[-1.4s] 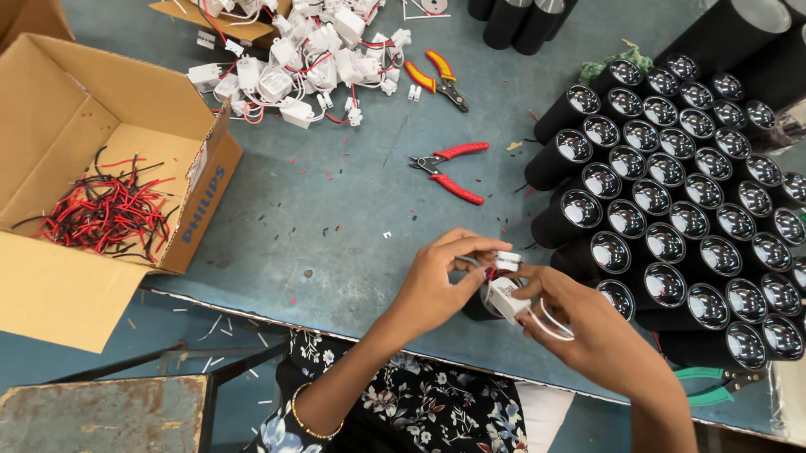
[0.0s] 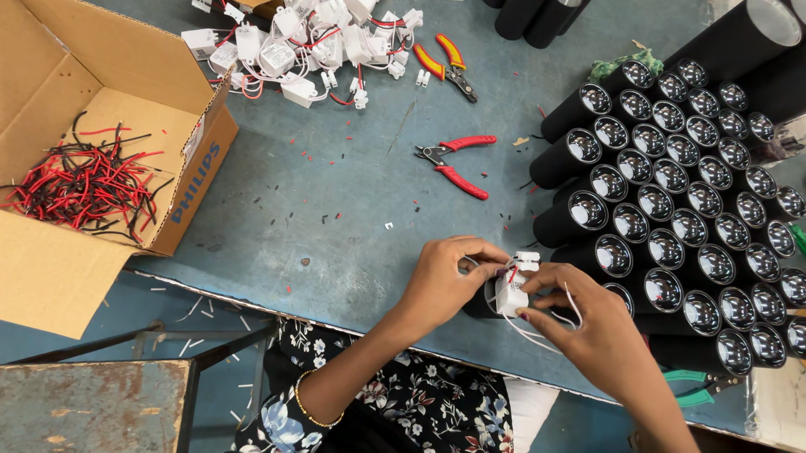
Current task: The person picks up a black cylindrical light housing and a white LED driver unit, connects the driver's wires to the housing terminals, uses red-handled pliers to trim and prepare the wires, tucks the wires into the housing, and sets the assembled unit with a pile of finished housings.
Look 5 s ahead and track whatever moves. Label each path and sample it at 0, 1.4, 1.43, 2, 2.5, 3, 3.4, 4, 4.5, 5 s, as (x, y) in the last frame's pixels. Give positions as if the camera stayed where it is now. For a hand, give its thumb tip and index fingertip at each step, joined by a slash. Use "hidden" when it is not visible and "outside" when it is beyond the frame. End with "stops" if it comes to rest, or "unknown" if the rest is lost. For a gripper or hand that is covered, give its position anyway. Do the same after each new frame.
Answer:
black cylindrical light housing: (482, 302) (487, 305) (487, 305) (485, 306) (489, 312) (479, 317) (476, 314) (471, 314) stops
white LED driver with wires: (511, 293) (513, 295) (513, 295) (512, 295) (514, 303) (494, 305) (492, 305) (483, 305) (480, 304) (488, 304)
left hand: (499, 266)/(505, 256) (486, 282)/(495, 270) (486, 282)/(495, 271) (490, 281)/(492, 271) (485, 278)/(491, 266) (486, 279)/(488, 271) (473, 298)/(479, 281) (463, 333)/(468, 311) (471, 332)/(472, 305) (477, 330)/(487, 296)
right hand: (523, 315)/(529, 284) (522, 321)/(537, 302) (521, 321)/(537, 303) (508, 321)/(515, 286) (527, 331)/(523, 303) (506, 335)/(507, 310) (500, 333)/(504, 303) (494, 332)/(500, 307) (493, 329)/(499, 312) (507, 358)/(514, 314)

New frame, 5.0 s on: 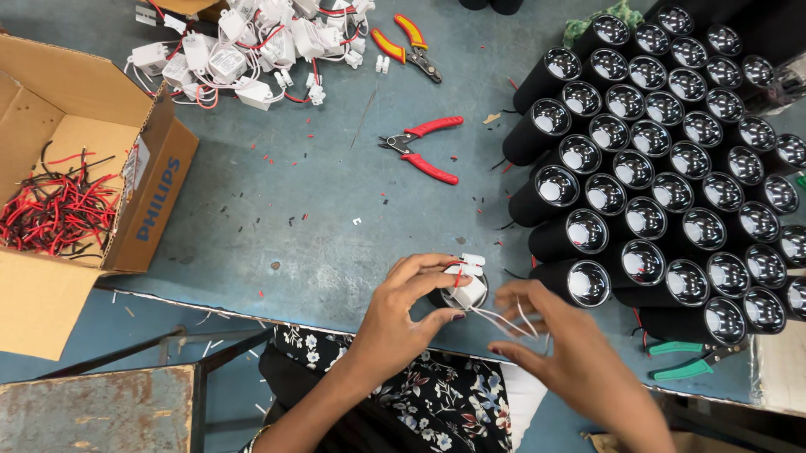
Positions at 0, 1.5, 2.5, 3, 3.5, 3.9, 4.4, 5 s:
left hand: (458, 316)/(464, 281) (454, 318)/(464, 293) (467, 316)/(446, 246) (475, 317)/(452, 246) (477, 314)/(455, 252) (474, 314)/(455, 257) (465, 318)/(456, 276) (460, 311)/(455, 286)
right hand: (490, 341)/(497, 296) (490, 307)/(485, 292) (464, 298)/(491, 283) (471, 300)/(481, 276) (472, 300)/(483, 289) (469, 297)/(482, 281) (481, 330)/(468, 284) (517, 319)/(506, 305)

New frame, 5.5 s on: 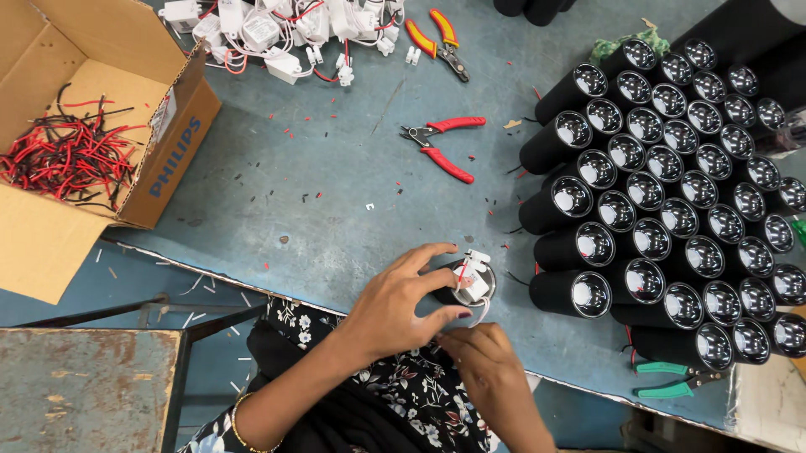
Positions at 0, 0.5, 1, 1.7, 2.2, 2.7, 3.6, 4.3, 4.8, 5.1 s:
black cylindrical light housing: (457, 284) (460, 283) (460, 283) (464, 284) (464, 285) (462, 285) (468, 279) stops
white LED driver with wires: (471, 282) (471, 281) (472, 281) (474, 281) (477, 282) (477, 281) (484, 275) (490, 276) stops
left hand: (464, 317)/(460, 285) (475, 316)/(462, 279) (476, 315)/(466, 279) (476, 316)/(466, 281) (478, 317)/(470, 283) (478, 318)/(471, 279) (482, 310)/(480, 272) (485, 313)/(487, 280) (487, 314)/(489, 281) (487, 313)/(488, 275)
right hand: (456, 361)/(441, 341) (461, 382)/(440, 363) (501, 284)/(498, 263) (515, 277)/(504, 261) (517, 291)/(503, 267) (497, 294)/(495, 270) (503, 274)/(517, 257) (512, 272)/(518, 258) (525, 274)/(523, 259) (530, 278)/(514, 258)

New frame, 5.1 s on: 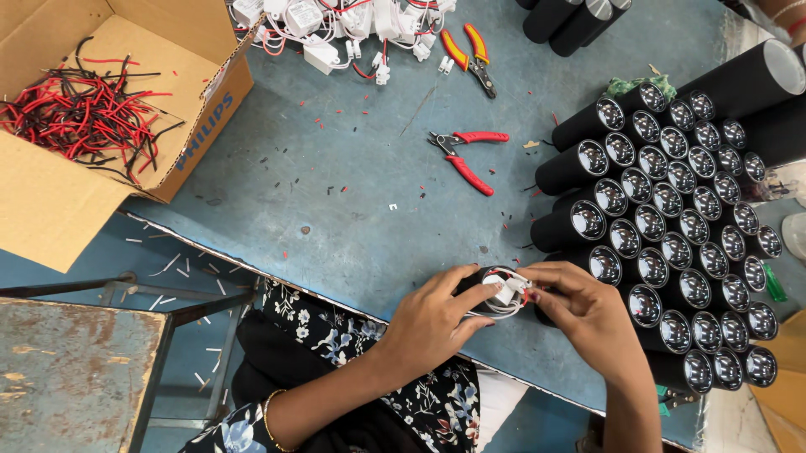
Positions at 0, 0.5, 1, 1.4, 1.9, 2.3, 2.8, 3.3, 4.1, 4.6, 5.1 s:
left hand: (490, 323)/(495, 286) (486, 328)/(496, 286) (485, 321)/(494, 284) (495, 283)/(498, 266) (491, 308)/(495, 280) (493, 317)/(498, 271) (491, 319)/(497, 275) (492, 319)/(496, 277) (500, 297)/(505, 271) (496, 295)/(501, 273) (495, 277)/(501, 266)
right hand: (532, 294)/(518, 273) (520, 294)/(522, 279) (516, 287)/(522, 280) (510, 281)/(522, 273) (513, 283)/(523, 275) (513, 281)/(523, 271) (512, 291)/(520, 282) (517, 289)/(518, 274) (522, 288)/(517, 277) (516, 289)/(516, 273) (514, 287)/(513, 272)

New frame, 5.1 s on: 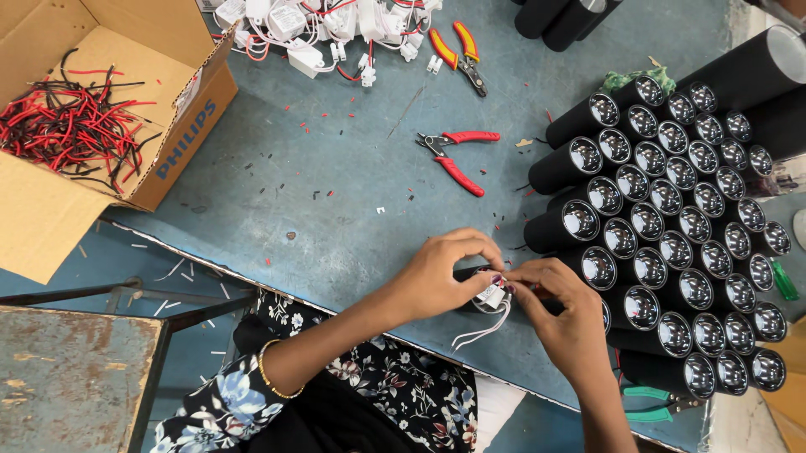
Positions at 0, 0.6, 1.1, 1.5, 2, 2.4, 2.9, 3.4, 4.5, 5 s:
white LED driver with wires: (491, 293) (489, 285) (493, 283) (489, 281) (491, 277) (489, 275) (485, 271) (491, 268) (489, 282) (488, 282)
left hand: (490, 278)/(496, 267) (481, 274)/(484, 264) (477, 281)/(480, 269) (483, 281)/(479, 269) (470, 282)/(473, 269) (476, 268)/(476, 253) (476, 268)/(475, 249) (479, 272)/(490, 224) (480, 276)/(491, 264) (480, 279)/(479, 268)
right hand: (510, 288)/(509, 273) (508, 283)/(513, 266) (510, 273)/(513, 259) (502, 270)/(507, 260) (505, 273)/(508, 257) (501, 267)/(507, 254) (499, 263)/(507, 257) (503, 261)/(512, 256) (502, 282)/(507, 265) (500, 275)/(499, 259)

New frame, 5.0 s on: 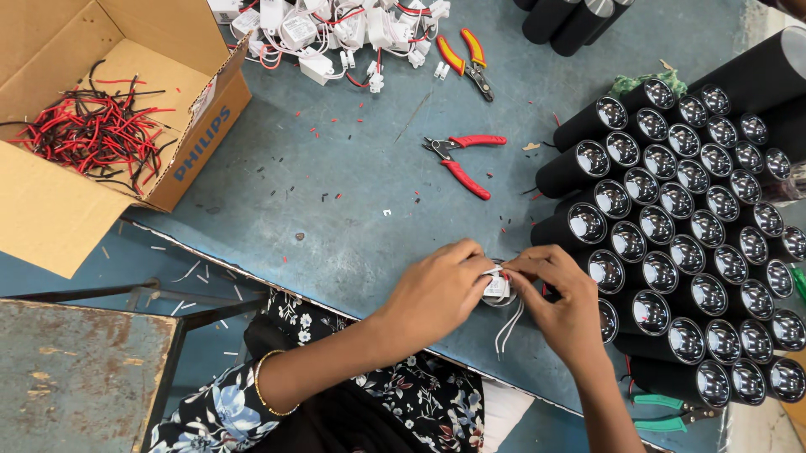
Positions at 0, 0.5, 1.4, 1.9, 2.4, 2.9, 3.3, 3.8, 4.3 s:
black cylindrical light housing: (492, 291) (490, 287) (497, 282) (497, 291) (494, 279) (479, 283) (475, 284) (474, 275) (475, 285)
white LED driver with wires: (496, 286) (493, 279) (497, 271) (500, 285) (496, 274) (489, 280) (484, 279) (486, 278) (477, 282)
left hand: (488, 282)/(487, 271) (491, 278)/(492, 264) (489, 280)/(488, 263) (489, 283)/(486, 273) (488, 279)/(488, 266) (480, 270)/(480, 263) (480, 281)/(483, 252) (482, 305)/(491, 252) (491, 296)/(478, 256)
right hand: (508, 278)/(507, 263) (506, 275)/(507, 262) (513, 274)/(506, 251) (506, 280)/(506, 267) (512, 282)/(509, 258) (506, 284)/(506, 268) (493, 277)/(499, 264) (502, 269)/(506, 263) (493, 294)/(490, 282)

